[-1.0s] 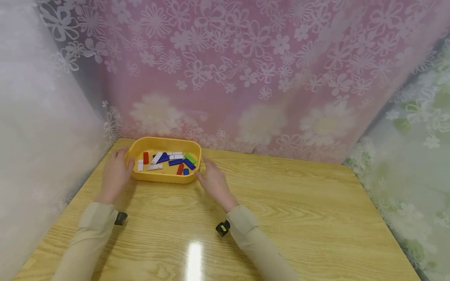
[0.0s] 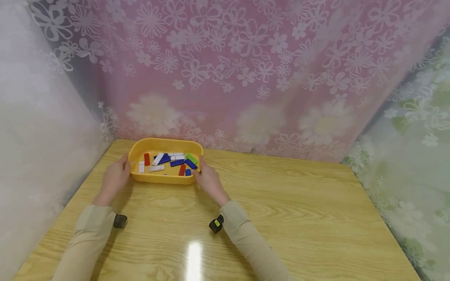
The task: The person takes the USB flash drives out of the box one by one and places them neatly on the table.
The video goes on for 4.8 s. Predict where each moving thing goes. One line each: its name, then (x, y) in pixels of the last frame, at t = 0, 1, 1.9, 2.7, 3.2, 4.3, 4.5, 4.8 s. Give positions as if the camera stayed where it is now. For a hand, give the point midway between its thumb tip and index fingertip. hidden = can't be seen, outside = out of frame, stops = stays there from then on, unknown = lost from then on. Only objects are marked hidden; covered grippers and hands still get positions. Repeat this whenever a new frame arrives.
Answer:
yellow plastic box: (165, 161) (182, 162) (197, 163) (212, 163) (220, 163) (228, 167) (229, 169) (229, 171)
left hand: (133, 157) (151, 158) (168, 160) (183, 160) (192, 159) (200, 164) (200, 165) (200, 169)
right hand: (202, 162) (219, 162) (234, 164) (249, 165) (257, 166) (266, 169) (267, 171) (268, 174)

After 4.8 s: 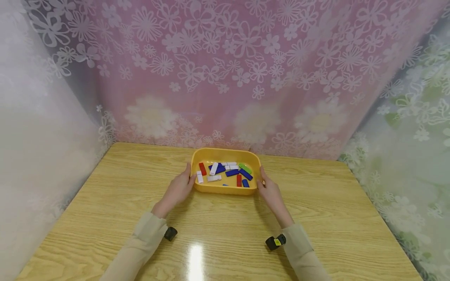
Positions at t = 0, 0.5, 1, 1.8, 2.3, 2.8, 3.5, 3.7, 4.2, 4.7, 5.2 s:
yellow plastic box: (226, 171) (226, 175) (226, 179) stops
right hand: (265, 173) (265, 177) (265, 182) (265, 179) (244, 193) (243, 200) stops

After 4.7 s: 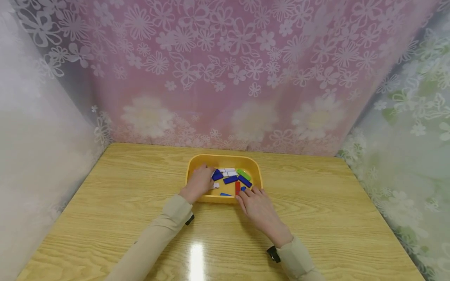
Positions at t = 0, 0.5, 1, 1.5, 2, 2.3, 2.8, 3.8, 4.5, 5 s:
white USB flash drive: (212, 175) (215, 164) (195, 170) (171, 197) (171, 218) stops
left hand: (219, 174) (221, 157) (205, 162) (180, 189) (180, 211) (180, 213) (181, 202) (220, 177) (219, 186) (223, 180)

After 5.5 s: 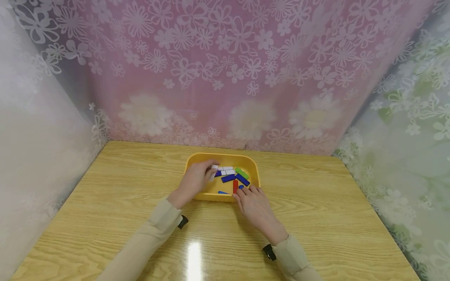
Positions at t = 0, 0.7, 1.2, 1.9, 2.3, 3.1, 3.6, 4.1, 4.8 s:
white USB flash drive: (214, 168) (188, 185) (185, 203) (182, 212) (178, 217) stops
white USB flash drive: (194, 184) (194, 184) (194, 184) (194, 184) (194, 184) (194, 184) hidden hidden (207, 182)
left hand: (223, 167) (198, 180) (192, 195) (190, 206) (187, 214) (194, 185) (211, 175) (206, 175) (212, 180)

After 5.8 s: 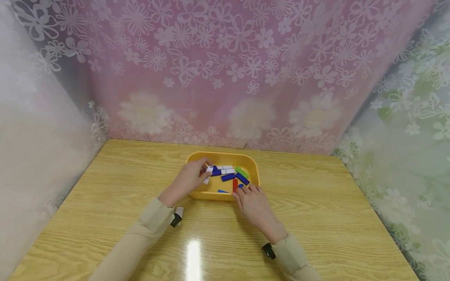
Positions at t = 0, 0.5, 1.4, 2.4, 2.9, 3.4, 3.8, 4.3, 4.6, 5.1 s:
white USB flash drive: (207, 175) (199, 189) (189, 213) (186, 219) stops
red USB flash drive: (199, 174) (199, 174) (199, 174) (199, 174) (199, 174) (199, 174) (204, 175) (206, 175) (209, 173) (208, 171)
left hand: (217, 170) (208, 185) (197, 207) (195, 200) (207, 178) (213, 168) (208, 172) (209, 175) (216, 174) (215, 171)

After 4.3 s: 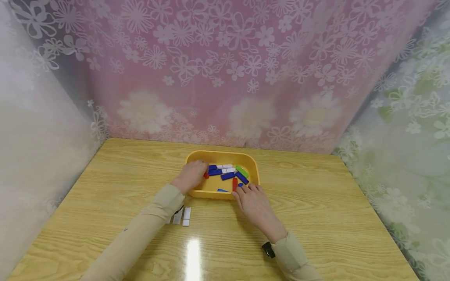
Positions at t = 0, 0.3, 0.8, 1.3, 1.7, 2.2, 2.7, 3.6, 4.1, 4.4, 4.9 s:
red USB flash drive: (206, 175) (209, 172) (208, 170) (203, 180) (197, 192) (196, 212) (197, 211) (193, 217) stops
left hand: (209, 174) (216, 173) (215, 170) (214, 175) (207, 186) (205, 205) (204, 205) (202, 207) (201, 189) (212, 170) (221, 166)

